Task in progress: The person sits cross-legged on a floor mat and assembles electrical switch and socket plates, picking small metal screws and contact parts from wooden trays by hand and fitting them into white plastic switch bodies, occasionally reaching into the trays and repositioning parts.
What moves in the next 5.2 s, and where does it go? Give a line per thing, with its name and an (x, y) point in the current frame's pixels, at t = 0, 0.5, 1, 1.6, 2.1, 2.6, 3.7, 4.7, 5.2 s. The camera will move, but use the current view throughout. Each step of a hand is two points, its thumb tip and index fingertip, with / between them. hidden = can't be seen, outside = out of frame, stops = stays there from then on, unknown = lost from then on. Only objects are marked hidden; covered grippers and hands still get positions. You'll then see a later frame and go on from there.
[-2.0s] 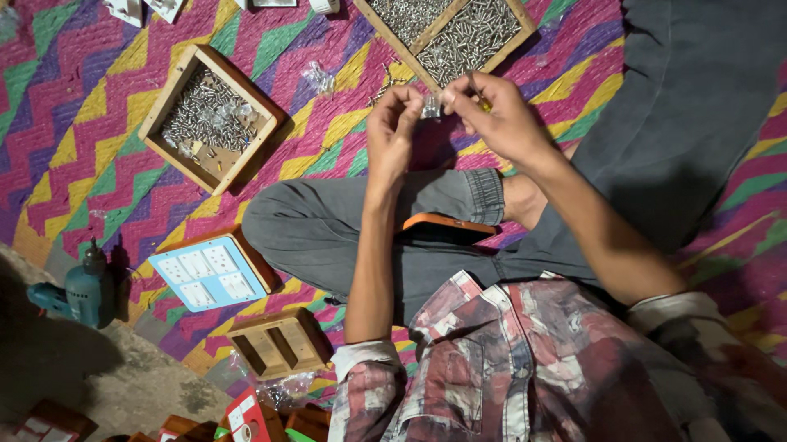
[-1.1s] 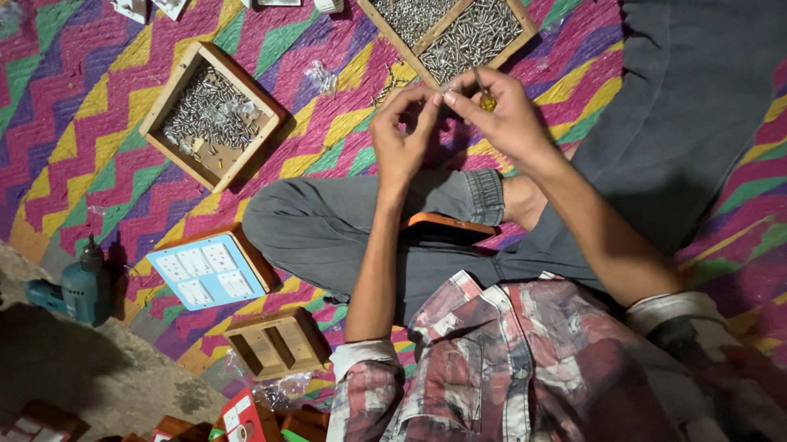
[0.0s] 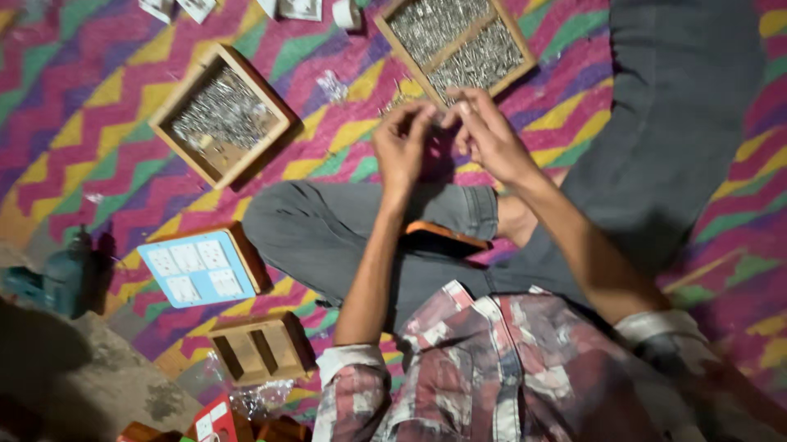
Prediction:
small yellow-handled screwdriver: hidden (457, 115) hidden hidden hidden hidden hidden (461, 143) hidden
small clear plastic part with metal contacts: (441, 117) (437, 123) (440, 117) (444, 118) (456, 113) (421, 108) (450, 136) (399, 109) (402, 107)
left hand: (429, 111)/(429, 105) (426, 115)/(426, 106) (430, 116)/(432, 105) (433, 120)/(432, 113) (451, 122)/(452, 111) (414, 113)/(418, 106) (446, 137)/(447, 129) (383, 111)/(383, 110) (388, 105)/(388, 107)
right hand: (462, 114)/(452, 103) (451, 129)/(444, 111) (452, 125)/(451, 120) (451, 126)/(454, 127) (468, 112)/(469, 114) (527, 96)/(551, 60) (458, 127)/(466, 120) (448, 148)/(453, 137) (446, 142)/(450, 129)

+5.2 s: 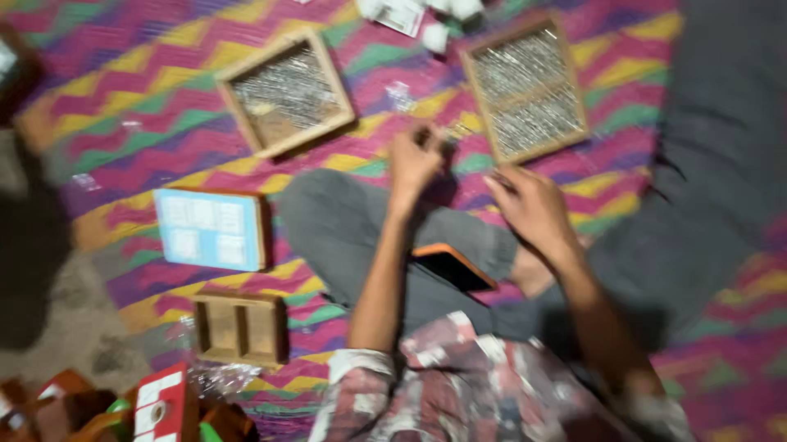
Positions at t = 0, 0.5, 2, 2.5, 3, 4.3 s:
small clear plastic part with metal contacts: (450, 138) (455, 118) hidden hidden hidden hidden
left hand: (439, 132)/(438, 134) (451, 123)/(448, 120) (480, 111)/(472, 102) (484, 116)/(477, 97) (479, 121)/(474, 108) (471, 118)/(462, 112)
right hand: (487, 181)/(493, 171) (493, 163)/(498, 152) (487, 112)/(487, 105) (491, 109)/(487, 100) (485, 114)/(481, 105) (477, 119)/(481, 108)

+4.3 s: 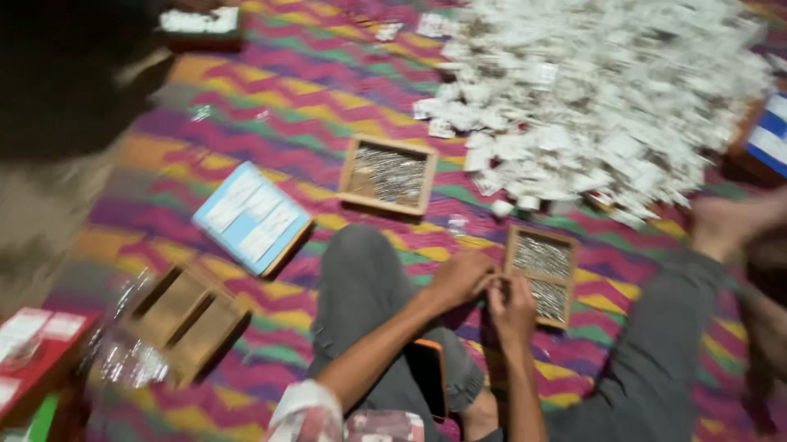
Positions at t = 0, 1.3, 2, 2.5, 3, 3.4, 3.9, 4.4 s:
left hand: (493, 279)/(488, 271) (494, 286)/(491, 278) (496, 290)/(498, 279) (497, 280)/(496, 269) (503, 278)/(501, 263) (503, 274)/(499, 262) (497, 283)/(495, 278) (494, 276)/(496, 271)
right hand: (494, 283)/(501, 278) (502, 291)/(505, 282) (501, 291)/(509, 286) (500, 278)/(503, 276) (505, 275)/(515, 282) (503, 274)/(510, 279) (502, 291)/(516, 285) (502, 290)/(510, 286)

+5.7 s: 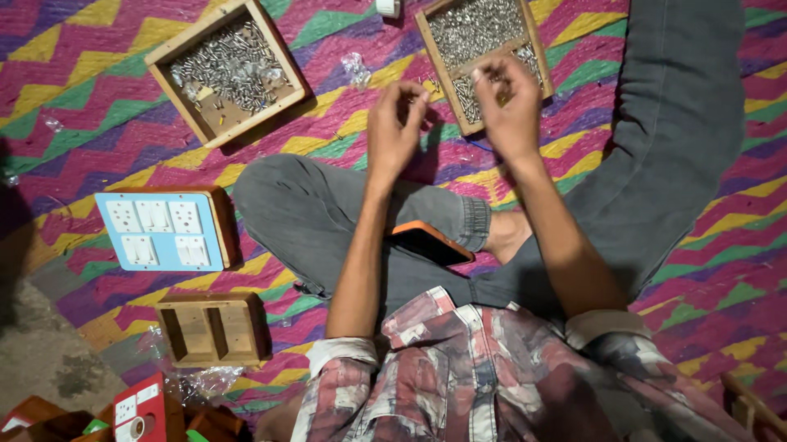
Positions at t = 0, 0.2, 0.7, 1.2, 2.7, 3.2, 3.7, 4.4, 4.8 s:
small yellow-handled screwdriver: (503, 90) (552, 78) hidden hidden hidden hidden hidden hidden hidden
left hand: (426, 96)/(423, 95) (421, 92)/(419, 90) (401, 88)/(400, 90) (406, 89)/(403, 92) (392, 90)/(391, 94) (396, 92)/(393, 98) (413, 98)/(405, 95) (465, 101)/(463, 93) (483, 117)/(471, 63)
right hand: (478, 72)/(476, 70) (513, 60)/(517, 58) (519, 140)/(526, 139) (476, 128)/(486, 114) unknown

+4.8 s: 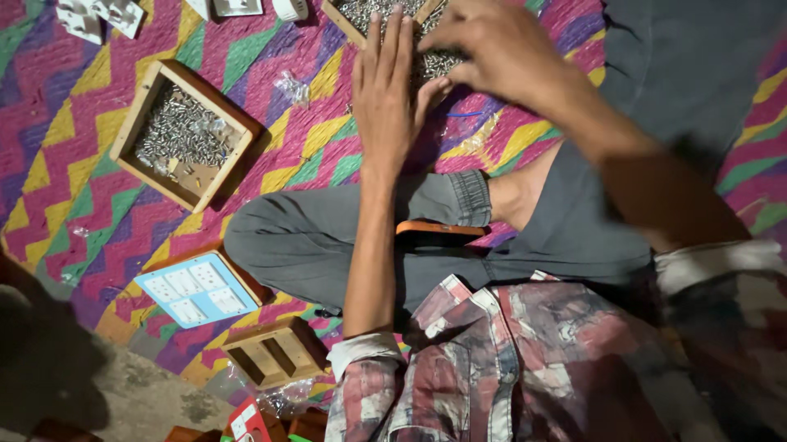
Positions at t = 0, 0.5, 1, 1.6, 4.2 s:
left hand: (443, 77)/(403, 25) (475, 73)/(422, 4) (509, 48)/outside (480, 26)/outside (479, 6)/outside
right hand: (450, 79)/(434, 38) (450, 48)/(450, 26) outside outside outside

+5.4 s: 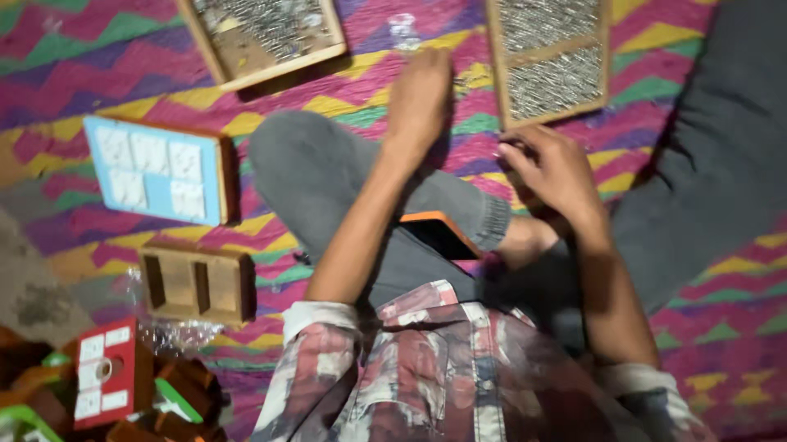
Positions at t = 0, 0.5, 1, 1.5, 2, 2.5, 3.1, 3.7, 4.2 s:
small yellow-handled screwdriver: hidden hidden hidden hidden hidden (535, 173) (554, 141) (544, 132) (549, 125)
small clear plastic piece: hidden hidden hidden hidden hidden hidden (412, 54) (505, 112) (518, 113)
left hand: (441, 82)/(444, 65) (446, 85)/(448, 72) (369, 92)/(368, 86) (380, 82)/(378, 78) (425, 48)/(408, 19) (412, 48)/(410, 34) (415, 55)/(403, 48) (511, 124)/(507, 111) (514, 124)/(515, 116)
right hand: (503, 151)/(506, 137) (520, 148)/(520, 139) (505, 160)/(508, 149) (501, 154)/(505, 140) (527, 154)/(522, 147) (542, 172)/(534, 151) (541, 134)/(553, 113) (520, 123)/(521, 113) (527, 115)/(525, 118)

